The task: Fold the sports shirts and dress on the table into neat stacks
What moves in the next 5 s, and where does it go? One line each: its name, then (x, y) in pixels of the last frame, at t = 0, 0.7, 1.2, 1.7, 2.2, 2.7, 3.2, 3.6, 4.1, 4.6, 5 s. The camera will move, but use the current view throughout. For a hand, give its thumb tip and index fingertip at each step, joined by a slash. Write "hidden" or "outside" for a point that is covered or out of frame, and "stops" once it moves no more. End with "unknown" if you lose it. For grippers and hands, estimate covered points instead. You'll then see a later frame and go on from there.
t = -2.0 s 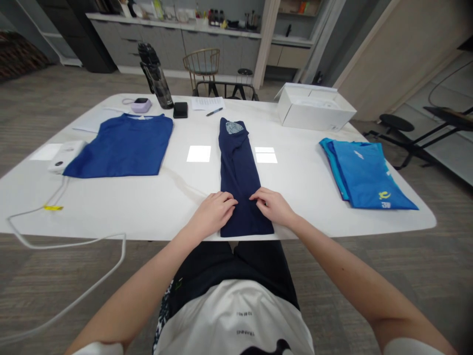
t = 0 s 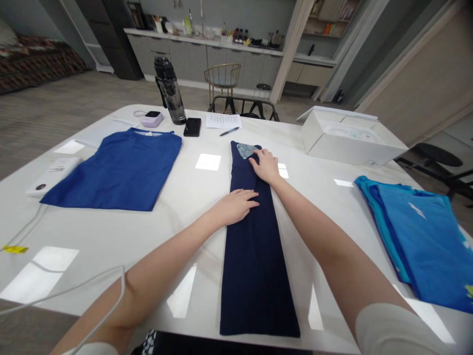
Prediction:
navy blue dress: (254, 215) (258, 225) (258, 225) (258, 225) (258, 225) (256, 226) (257, 206) (253, 195) (253, 174) (250, 173) (249, 172)
left hand: (250, 208)/(260, 205) (248, 218)/(250, 224) (253, 233)/(255, 241) (283, 351)/(269, 311) (243, 290)/(254, 303) (232, 305)/(242, 306) (242, 198)/(245, 198) (243, 195)/(245, 186) (243, 149)/(245, 145) (238, 142)/(233, 147) (236, 139)/(233, 144)
right hand: (251, 159)/(253, 153) (253, 194)/(249, 184) unknown

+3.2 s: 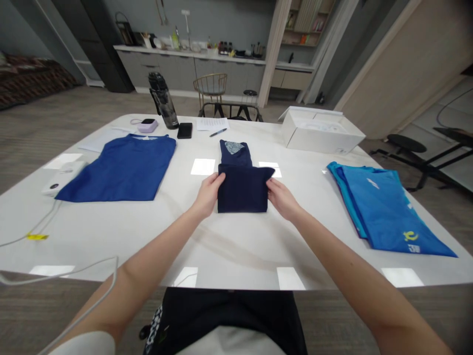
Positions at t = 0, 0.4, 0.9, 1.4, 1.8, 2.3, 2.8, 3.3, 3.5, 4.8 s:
navy blue dress: (241, 185) (240, 181) (239, 164) (238, 166) (237, 165) (238, 170) (237, 169) (237, 169) (237, 169) (236, 186)
left hand: (227, 178)/(230, 179) (231, 180)/(232, 174) (228, 143)/(230, 140) (225, 139)/(221, 143) (224, 138)/(222, 142) (233, 143)/(234, 141) (236, 152)/(236, 152) (238, 167)/(238, 159) (236, 172)/(235, 163) (218, 215)/(219, 218)
right hand: (265, 180)/(257, 183) (251, 181)/(250, 176) (251, 146)/(249, 142) (248, 141)/(251, 146) (247, 140)/(248, 144) (237, 142)/(235, 140) (239, 152)/(239, 146) (240, 166)/(241, 159) (240, 172)/(242, 163) (254, 215)/(249, 217)

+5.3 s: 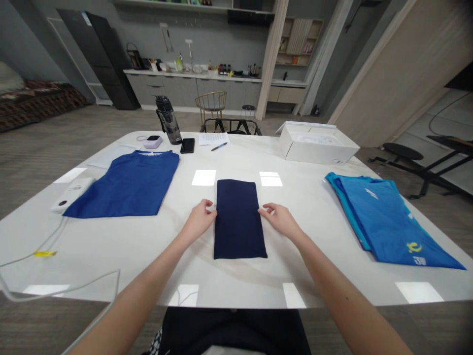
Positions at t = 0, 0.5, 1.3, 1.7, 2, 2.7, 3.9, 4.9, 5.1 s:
navy blue dress: (239, 216) (240, 214) (318, 214) (404, 206) (373, 214) (389, 214) stops
royal blue polo shirt: (132, 184) (132, 184) (132, 184) (132, 184) (132, 184) (132, 184) (132, 184) (234, 209) (232, 211)
left hand: (217, 211)/(215, 205) (230, 194)/(230, 193) (322, 196)/(313, 187) (388, 191)/(379, 181) (339, 207)/(343, 197) (228, 187)/(232, 182) (145, 163)/(147, 165) (230, 190)/(226, 185) (223, 183)/(214, 176)
right hand: (258, 211)/(261, 212) (247, 201)/(246, 197) (346, 207)/(343, 191) (426, 195)/(424, 184) (404, 213)/(409, 208) (268, 199)/(264, 199) (234, 192)/(236, 191) (247, 215)/(245, 201) (244, 226)/(242, 208)

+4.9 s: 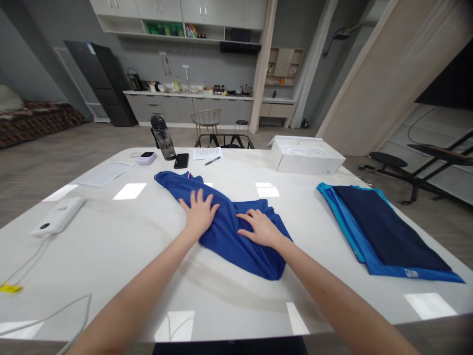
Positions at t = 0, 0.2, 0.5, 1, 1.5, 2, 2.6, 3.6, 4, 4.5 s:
royal blue polo shirt: (225, 225) (225, 227) (238, 243) (242, 239) (242, 233) (243, 219) (227, 210) (219, 212) (215, 215) (210, 214)
left hand: (222, 204)/(218, 200) (216, 198)/(207, 191) (241, 202)/(238, 192) (251, 195)/(250, 188) (252, 193)/(250, 188) (249, 186)/(248, 185) (210, 180)/(207, 173) (158, 179)/(151, 174) (200, 187)/(194, 181) (198, 185)/(194, 180)
right hand: (240, 230)/(237, 215) (236, 242)/(235, 223) (234, 265)/(236, 234) (238, 286)/(241, 276) (259, 194)/(261, 198) (260, 192)/(262, 195) (238, 196)/(239, 188) (237, 196)/(238, 190) (239, 185)/(236, 185) (212, 181)/(214, 182)

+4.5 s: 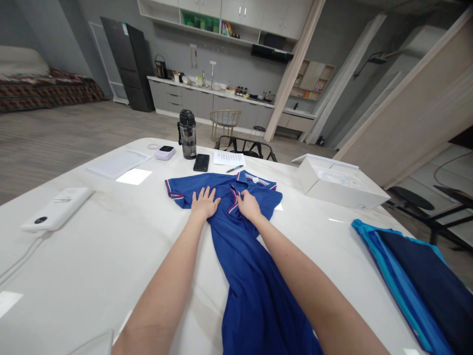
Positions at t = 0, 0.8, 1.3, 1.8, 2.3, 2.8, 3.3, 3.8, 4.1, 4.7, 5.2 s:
royal blue polo shirt: (242, 248) (255, 243) (255, 243) (251, 238) (251, 237) (253, 239) (261, 248) (264, 251) (264, 251) (272, 278) (252, 276)
left hand: (219, 197)/(214, 189) (228, 203)/(214, 193) (229, 204)/(217, 188) (244, 193)/(240, 186) (248, 182)/(244, 178) (255, 201)/(247, 191) (261, 211)/(255, 199) (271, 236)/(272, 232) (274, 273)/(281, 260) outside outside
right hand: (237, 196)/(238, 197) (337, 229)/(339, 228) (271, 204)/(273, 196) (266, 192)/(269, 187) (266, 184)/(268, 180) (271, 187)/(273, 185) (270, 232)/(267, 222) (278, 255)/(276, 241) (288, 272)/(293, 269) outside/(277, 354) outside

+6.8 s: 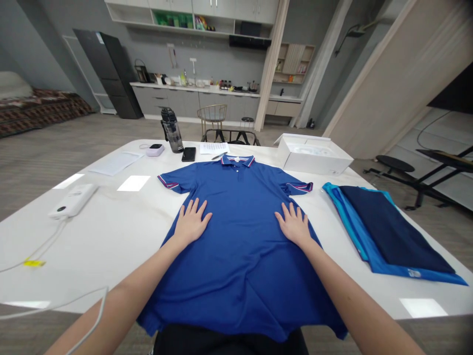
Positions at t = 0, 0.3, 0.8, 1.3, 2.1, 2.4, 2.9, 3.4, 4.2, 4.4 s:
royal blue polo shirt: (241, 227) (239, 225) (239, 222) (240, 218) (239, 207) (237, 203) (238, 207) (238, 215) (238, 229) (241, 228)
left hand: (211, 214)/(206, 202) (213, 197)/(205, 185) (187, 188)/(173, 185) (204, 172)/(199, 169) (215, 161)/(214, 162) (214, 157)/(213, 160) (230, 168)/(224, 160) (238, 179)/(237, 173) (225, 214)/(225, 204) (208, 221)/(206, 208)
right hand: (276, 213)/(283, 204) (270, 205)/(278, 195) (285, 194)/(297, 191) (282, 178)/(287, 177) (263, 163)/(265, 164) (262, 161)/(262, 163) (248, 167)/(252, 165) (242, 177)/(243, 172) (257, 211)/(258, 201) (286, 215)/(288, 205)

